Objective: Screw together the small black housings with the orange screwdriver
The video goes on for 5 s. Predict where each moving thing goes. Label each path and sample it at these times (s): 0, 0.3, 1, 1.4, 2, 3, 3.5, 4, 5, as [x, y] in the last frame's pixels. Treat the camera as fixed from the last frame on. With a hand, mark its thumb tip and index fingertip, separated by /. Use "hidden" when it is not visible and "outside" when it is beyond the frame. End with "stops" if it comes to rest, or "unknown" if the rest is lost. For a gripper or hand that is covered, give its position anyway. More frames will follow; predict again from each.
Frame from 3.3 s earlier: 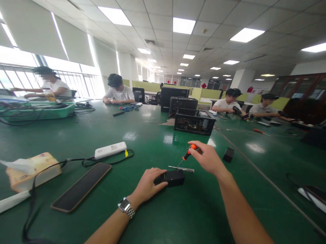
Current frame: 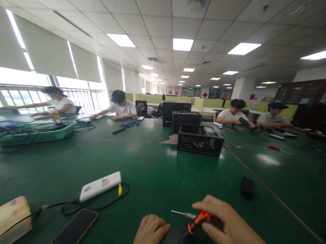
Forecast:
orange and black screwdriver: [194, 226] [192, 241] [194, 237] outside [201, 238] [202, 211] [208, 222] stops
clear tester screwdriver: [187, 215] [187, 215] [187, 215] [187, 215] [187, 215] [187, 215] [212, 215] [200, 240] outside
small black housing: [177, 237] [177, 240] [176, 243] [177, 242] [177, 243] outside [173, 242] [167, 238] [173, 238]
right hand: [207, 228]/[192, 212] [202, 240]/[191, 222] [192, 220]/[211, 239] outside/[194, 242] [198, 223]/[216, 242] [198, 224]/[196, 216] [217, 224]/[212, 217] outside outside

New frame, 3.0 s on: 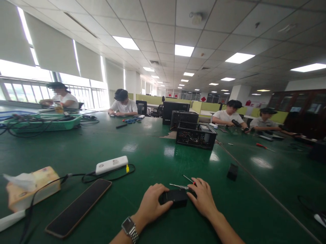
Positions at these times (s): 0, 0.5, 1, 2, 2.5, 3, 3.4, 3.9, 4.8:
clear tester screwdriver: [182, 187] [201, 181] [191, 194] [192, 203] [181, 204] [177, 202] [190, 208] [187, 202] [182, 190]
small black housing: [174, 199] [171, 198] [167, 195] [172, 196] [171, 193] [169, 190] [168, 188] [176, 204] [253, 191]
left hand: [171, 202]/[169, 194] [168, 198]/[165, 193] [164, 192]/[161, 191] [169, 203]/[167, 195] [169, 201]/[167, 191] [167, 195]/[165, 185] [166, 193]/[163, 186] [180, 217]/[180, 199] [168, 200]/[171, 185]
right hand: [191, 191]/[189, 187] [204, 185]/[201, 184] [198, 197]/[196, 199] [194, 206]/[194, 211] [183, 209]/[184, 213] [180, 205]/[176, 204] [192, 211]/[194, 218] [182, 219]/[176, 200] [250, 187]/[257, 188]

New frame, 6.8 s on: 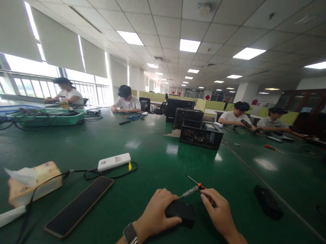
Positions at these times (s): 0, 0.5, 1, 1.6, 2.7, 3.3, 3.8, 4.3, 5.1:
orange and black screwdriver: [201, 187] [201, 187] [201, 187] [201, 187] [213, 178] [200, 180] [199, 180] stops
clear tester screwdriver: [189, 192] [191, 196] [202, 189] [187, 192] [189, 194] stops
small black housing: [180, 212] [180, 212] [176, 205] stops
left hand: [182, 224]/[180, 204] [182, 223]/[180, 203] [177, 215]/[175, 197] [177, 214]/[175, 198] [177, 216]/[176, 197] [178, 214]/[175, 199] stops
right hand: [203, 197]/[199, 194] [196, 196]/[193, 196] [209, 194]/[204, 192] [196, 195]/[195, 188] [219, 175]/[218, 173] [201, 171]/[202, 174] [199, 172]/[201, 176] stops

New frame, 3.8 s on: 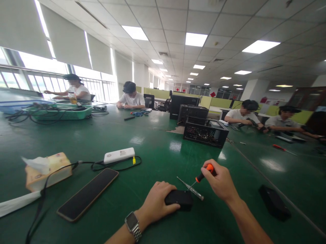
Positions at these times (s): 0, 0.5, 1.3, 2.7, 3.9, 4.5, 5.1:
orange and black screwdriver: [202, 176] [199, 177] [199, 176] [199, 176] [195, 182] [192, 184] [191, 192]
right hand: [202, 168]/[204, 172] [200, 170]/[202, 173] [200, 170]/[202, 173] [203, 170]/[199, 167] [201, 174]/[197, 170] [198, 176]/[194, 172] [193, 189]/[191, 189]

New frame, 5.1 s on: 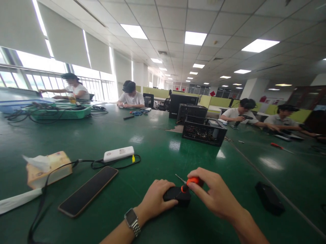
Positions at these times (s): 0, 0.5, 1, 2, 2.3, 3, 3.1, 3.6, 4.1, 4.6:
orange and black screwdriver: [187, 186] [201, 178] [201, 182] stops
clear tester screwdriver: [187, 186] [187, 186] [187, 186] [202, 196] [196, 203] [189, 208] [189, 208] [194, 218] [196, 219] [198, 220]
small black housing: [177, 197] [176, 196] [177, 195] [173, 191] [174, 193] [176, 194] [177, 194] [176, 194] [181, 205] [236, 185]
left hand: [178, 203]/[177, 190] [175, 200]/[175, 191] [176, 199]/[175, 191] [171, 193]/[167, 189] [173, 196]/[169, 191] [175, 198]/[173, 192] [176, 198]/[173, 190] [176, 201]/[172, 190] [187, 213]/[184, 195] [175, 194]/[179, 186]
right hand: [190, 185]/[189, 185] [208, 180]/[207, 178] [197, 188]/[197, 190] [210, 197]/[211, 206] [204, 203]/[209, 214] [194, 207]/[200, 224] [193, 209]/[196, 225] [203, 230]/[214, 237] [189, 213]/[182, 200] [237, 182]/[239, 180]

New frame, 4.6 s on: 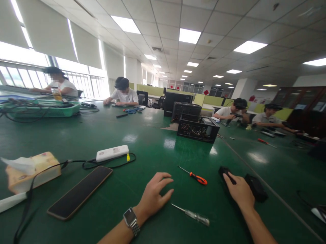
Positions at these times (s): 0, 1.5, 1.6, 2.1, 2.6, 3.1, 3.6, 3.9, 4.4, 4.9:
orange and black screwdriver: [196, 177] [196, 177] [196, 177] [196, 177] [206, 180] [204, 179] [204, 179] [205, 178] [204, 179] [197, 168]
small black housing: [256, 188] hidden [224, 177] [178, 191] [172, 185] [173, 185] [174, 186] [174, 186] [175, 187] [179, 190]
small black housing: [228, 178] [231, 159] stops
left hand: [171, 190]/[175, 183] [170, 191]/[174, 186] [171, 192]/[174, 184] [175, 195]/[177, 182] [168, 189]/[170, 178] [169, 190]/[171, 179] [170, 192]/[172, 180] [171, 192]/[171, 181] [171, 192]/[172, 181] [175, 196]/[176, 185]

